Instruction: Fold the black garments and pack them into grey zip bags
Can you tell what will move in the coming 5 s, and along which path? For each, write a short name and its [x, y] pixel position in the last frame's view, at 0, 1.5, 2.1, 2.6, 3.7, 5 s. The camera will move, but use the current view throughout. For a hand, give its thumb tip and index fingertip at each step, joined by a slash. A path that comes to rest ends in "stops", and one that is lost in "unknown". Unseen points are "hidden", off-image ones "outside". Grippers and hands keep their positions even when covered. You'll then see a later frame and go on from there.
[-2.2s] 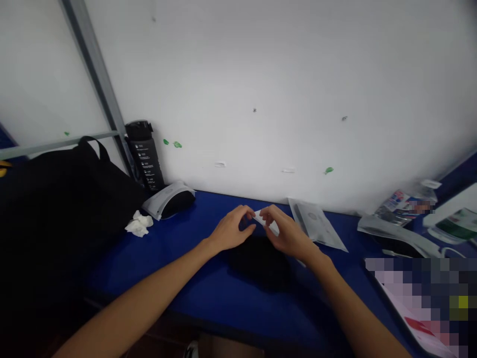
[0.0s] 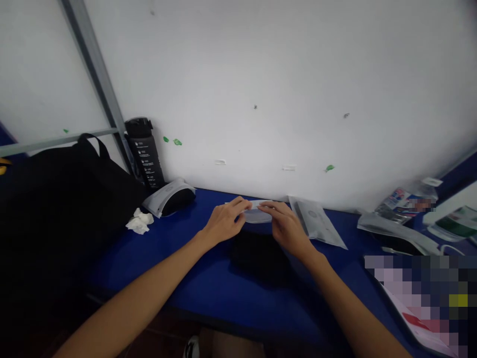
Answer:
folded black garment: [259, 258] [247, 240] [244, 239] [248, 238] [245, 239] hidden
translucent grey zip bag: [256, 213] [244, 207] [244, 207] [244, 207] hidden [261, 205]
left hand: [241, 214]/[251, 210] [230, 212]/[237, 202] [231, 213]/[237, 204] [229, 206]/[234, 202] unknown
right hand: [273, 217]/[254, 208] [254, 251]/[238, 223] [252, 249]/[236, 224] [265, 242]/[244, 222] [247, 236]/[233, 213] unknown

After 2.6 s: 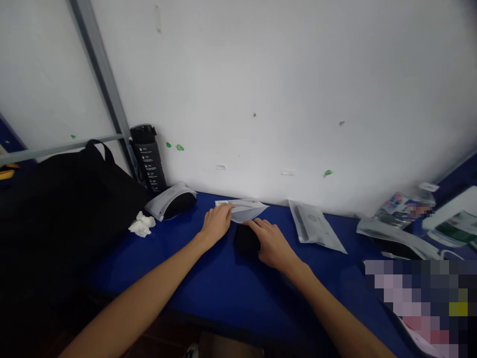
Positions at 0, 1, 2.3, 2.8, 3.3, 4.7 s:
folded black garment: [247, 242] [244, 242] hidden [254, 230] hidden [258, 224]
translucent grey zip bag: [244, 211] hidden [260, 209] [249, 205] stops
right hand: [264, 245]/[243, 225] [247, 240]/[233, 216] unknown

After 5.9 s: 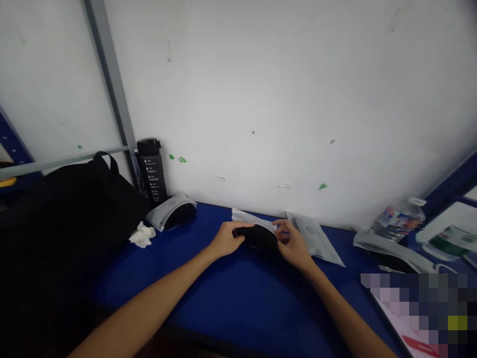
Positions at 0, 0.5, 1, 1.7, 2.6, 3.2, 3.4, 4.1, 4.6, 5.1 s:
folded black garment: [258, 236] [255, 234] [261, 234] [253, 233] [254, 232] [256, 227] [260, 229] [259, 226] [260, 225] [246, 220]
translucent grey zip bag: [255, 222] [253, 222] [258, 227] [249, 231] [254, 227] [255, 223] [257, 224] [260, 224] [260, 223] [245, 221]
left hand: [239, 237]/[255, 225] [241, 236]/[253, 225] [251, 236]/[259, 227] [237, 230]/[234, 220] [237, 230]/[240, 223] [241, 225]/[237, 224] [241, 232]/[245, 230] [239, 230]/[246, 233] [240, 236]/[249, 238] [219, 213]/[222, 211]
right hand: [272, 238]/[273, 228] [267, 237]/[268, 229] [271, 238]/[270, 226] [266, 242]/[264, 237] [264, 234]/[266, 232] [272, 229]/[273, 230] [279, 226]/[278, 218] [259, 241]/[252, 232] [254, 240]/[250, 242] [288, 228]/[294, 242]

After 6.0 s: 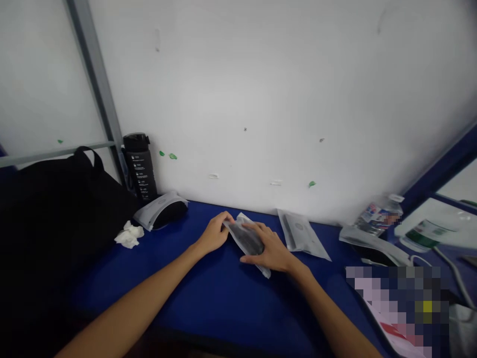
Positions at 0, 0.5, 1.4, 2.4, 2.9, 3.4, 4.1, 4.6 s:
folded black garment: [246, 239] [296, 222] hidden hidden hidden hidden hidden hidden
translucent grey zip bag: [247, 241] [297, 225] [291, 223] [288, 232] stops
translucent grey zip bag: [301, 235] [301, 235] [301, 235] [299, 251] [268, 237] [211, 247] [201, 239] [229, 230]
left hand: [227, 228]/[234, 225] [226, 226]/[232, 218] [227, 230]/[236, 227] [228, 231]/[238, 229] [228, 231]/[238, 230] [245, 233]/[247, 220] [250, 241]/[249, 243] [229, 216]/[230, 221]
right hand: [244, 254]/[242, 225] [292, 225]/[299, 208] [285, 237]/[284, 232] [297, 243]/[294, 239] [294, 223]/[292, 221] [263, 231]/[260, 228] [252, 241]/[249, 243] [271, 224]/[272, 227]

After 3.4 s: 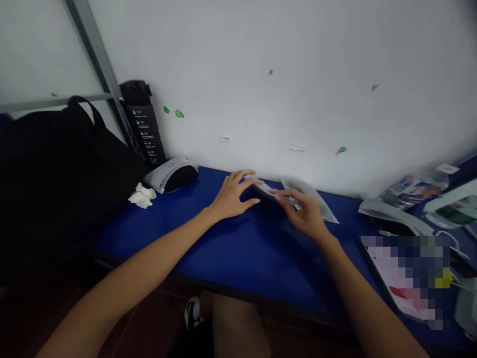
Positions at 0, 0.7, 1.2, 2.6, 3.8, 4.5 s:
translucent grey zip bag: [264, 190] [241, 186] [267, 181] [263, 188] [264, 212] [290, 258]
folded black garment: hidden hidden hidden [256, 193] [263, 218] [245, 177]
left hand: [257, 199]/[260, 187] [262, 207]/[260, 209] [240, 182]/[241, 187] [241, 178]/[236, 177] [261, 220]/[265, 209] [241, 182]/[238, 178]
right hand: [278, 197]/[274, 195] [264, 207]/[261, 209] [287, 191]/[287, 194] [271, 200]/[275, 208] [267, 199]/[258, 188] [252, 232]/[258, 216]

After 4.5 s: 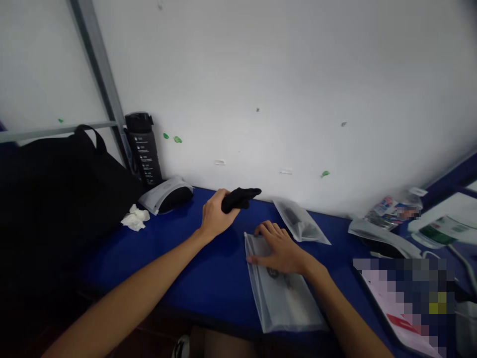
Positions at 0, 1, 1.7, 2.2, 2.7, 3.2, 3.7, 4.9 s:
translucent grey zip bag: [283, 285] [301, 298] [303, 280] stops
folded black garment: [239, 199] [242, 203] [247, 208] [258, 217] [256, 222] [258, 220] [247, 222] [233, 230]
left hand: [236, 204]/[233, 200] [239, 211]/[239, 202] [245, 210]/[242, 202] [263, 224]/[246, 205] [245, 215]/[244, 207] [245, 212]/[249, 206] [253, 216]/[240, 206] [214, 216]/[227, 205]
right hand: [247, 256]/[253, 239] [273, 267]/[265, 243] [250, 219]/[251, 204] [261, 211]/[255, 214] [259, 212]/[254, 213] [260, 211]/[256, 216] [259, 213]/[261, 208] [258, 234]/[248, 230]

